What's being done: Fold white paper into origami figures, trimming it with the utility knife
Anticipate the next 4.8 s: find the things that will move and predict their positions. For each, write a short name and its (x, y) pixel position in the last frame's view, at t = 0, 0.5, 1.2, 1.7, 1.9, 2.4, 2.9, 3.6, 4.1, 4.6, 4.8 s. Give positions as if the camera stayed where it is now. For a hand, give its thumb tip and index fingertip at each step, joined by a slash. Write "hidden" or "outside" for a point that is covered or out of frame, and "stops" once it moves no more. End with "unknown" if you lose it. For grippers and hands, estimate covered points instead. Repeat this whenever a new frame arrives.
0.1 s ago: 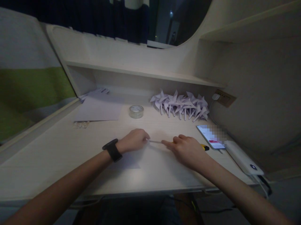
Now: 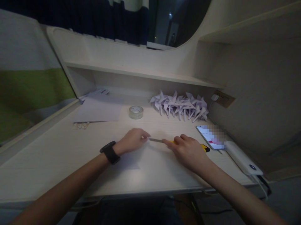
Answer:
yellow utility knife: (179, 144) (179, 139) (173, 141) (174, 140) (174, 141) (171, 148) (173, 143) (164, 130) (161, 133) stops
thin rolled paper stick: (146, 138) (150, 129) (150, 125) (149, 126) (148, 126) (149, 125) (143, 121) (140, 118) stops
left hand: (147, 138)/(150, 138) (151, 130)/(154, 127) (151, 128)/(151, 124) (149, 128)/(151, 126) (149, 128)/(151, 126) (148, 127)/(151, 125) (146, 122)/(147, 120) (144, 119)/(145, 120) stops
right hand: (175, 148)/(164, 140) (173, 141)/(172, 132) (170, 143)/(169, 133) (171, 142)/(170, 132) (171, 143)/(170, 133) (166, 148)/(163, 141) (170, 144)/(168, 136) (162, 133)/(160, 124) (159, 136)/(157, 127) (159, 136)/(157, 128) (158, 136)/(156, 129)

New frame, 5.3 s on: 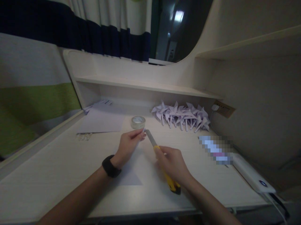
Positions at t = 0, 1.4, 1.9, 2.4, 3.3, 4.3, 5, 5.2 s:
yellow utility knife: (161, 160) (161, 162) (163, 159) (164, 157) (183, 144) (187, 145) (186, 145) (189, 149)
thin rolled paper stick: (142, 131) (143, 131) (143, 132) (144, 133) (139, 139) (151, 132) stops
white paper folded into a triangle: (128, 177) (128, 177) (128, 177) (128, 177) (128, 177) (128, 177) (128, 177) (130, 171)
left hand: (147, 133)/(147, 131) (145, 134)/(147, 131) (145, 136)/(147, 132) (144, 136)/(147, 133) (149, 138)/(154, 136) (156, 132)/(158, 130) (122, 193)/(132, 170) (131, 182)/(137, 165)
right hand: (157, 148)/(158, 161) (157, 150)/(157, 162) (159, 154)/(160, 160) (160, 155)/(158, 154) (180, 144)/(177, 140) (182, 143)/(183, 143) (181, 142)/(183, 140) (163, 148)/(162, 149)

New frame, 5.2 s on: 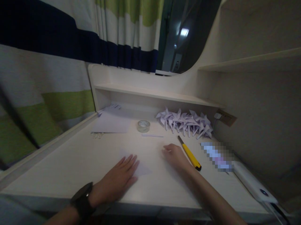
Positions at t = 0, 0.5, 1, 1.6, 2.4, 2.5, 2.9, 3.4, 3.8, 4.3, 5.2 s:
white paper folded into a triangle: (135, 167) (143, 157) (142, 153) (141, 140) (148, 145) (151, 147) (149, 163) (150, 161) (156, 152) (158, 146) (150, 136)
left hand: (136, 177)/(141, 163) (146, 167)/(142, 154) (120, 161)/(113, 165) (134, 131)/(132, 132) (139, 136)/(137, 138) (140, 139)/(138, 141) (146, 154)/(140, 158) (148, 153)/(142, 158) (146, 147)/(143, 152) (146, 144)/(144, 148) (151, 146)/(147, 132)
right hand: (165, 150)/(165, 151) (152, 159)/(151, 152) (151, 149)/(152, 150) (161, 141)/(162, 143) (161, 143)/(160, 144) (164, 143)/(162, 143) (160, 151)/(159, 151) (159, 146)/(159, 146) (165, 139)/(165, 139) (166, 134)/(168, 132) (158, 138)/(156, 139)

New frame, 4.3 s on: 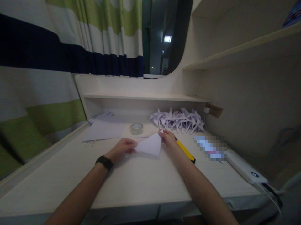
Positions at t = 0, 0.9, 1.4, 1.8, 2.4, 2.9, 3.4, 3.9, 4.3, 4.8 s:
white paper folded into a triangle: (151, 145) (143, 136) (141, 136) (140, 135) (142, 144) (144, 142) (146, 139) (145, 136) (139, 138) (138, 139)
left hand: (139, 144)/(138, 148) (144, 147)/(139, 134) (143, 144)/(139, 134) (141, 141)/(138, 135) (136, 138)/(136, 141) (134, 139)/(135, 139) (135, 141)/(137, 138) (134, 138)/(131, 132) (134, 136)/(135, 136) (136, 138)/(137, 137)
right hand: (159, 133)/(160, 131) (150, 137)/(149, 138) (147, 141)/(146, 140) (149, 138)/(148, 137) (152, 144)/(150, 142) (155, 141)/(153, 139) (157, 141)/(154, 135) (155, 141)/(153, 136) (150, 140)/(148, 134) (149, 148)/(144, 136)

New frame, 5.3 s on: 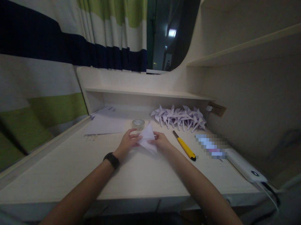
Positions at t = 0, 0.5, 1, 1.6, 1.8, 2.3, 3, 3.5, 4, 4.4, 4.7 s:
white paper folded into a triangle: (148, 138) (148, 138) (151, 139) (152, 139) (152, 139) (152, 139) (152, 142) (152, 142) (150, 146) stops
left hand: (143, 137)/(140, 131) (142, 135)/(141, 134) (144, 138)/(144, 134) (145, 137)/(145, 134) (144, 137)/(145, 134) (144, 136)/(145, 134) (143, 137)/(144, 135) (143, 136)/(144, 135) (146, 137)/(147, 134) (146, 140)/(149, 136) (146, 140)/(149, 136)
right hand: (148, 143)/(147, 134) (146, 145)/(145, 137) (147, 138)/(149, 132) (147, 137)/(151, 131) (147, 137)/(151, 132) (148, 137)/(151, 131) (154, 130)/(155, 129) (157, 128)/(158, 129) (154, 130)/(154, 131) (155, 128)/(157, 130) (156, 127)/(157, 127)

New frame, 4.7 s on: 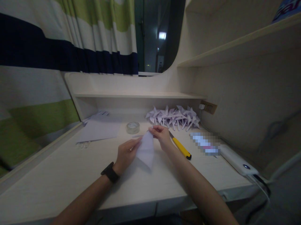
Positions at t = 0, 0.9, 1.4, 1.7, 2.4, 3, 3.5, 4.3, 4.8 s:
white paper folded into a triangle: (146, 149) (146, 150) (146, 151) (145, 151) (147, 149) (148, 152) (146, 153) (143, 149) (138, 158)
left hand: (140, 143)/(143, 139) (140, 144)/(144, 139) (141, 144)/(145, 140) (140, 143)/(143, 139) (140, 142)/(142, 137) (142, 143)/(144, 139) (141, 143)/(143, 140) (137, 138)/(139, 139) (141, 136)/(138, 141)
right hand: (149, 129)/(151, 129) (151, 128)/(152, 129) (152, 128)/(152, 129) (150, 128)/(150, 133) (148, 131)/(149, 135) (151, 130)/(152, 133) (151, 129)/(151, 136) (144, 137)/(145, 139) (137, 142)/(142, 147)

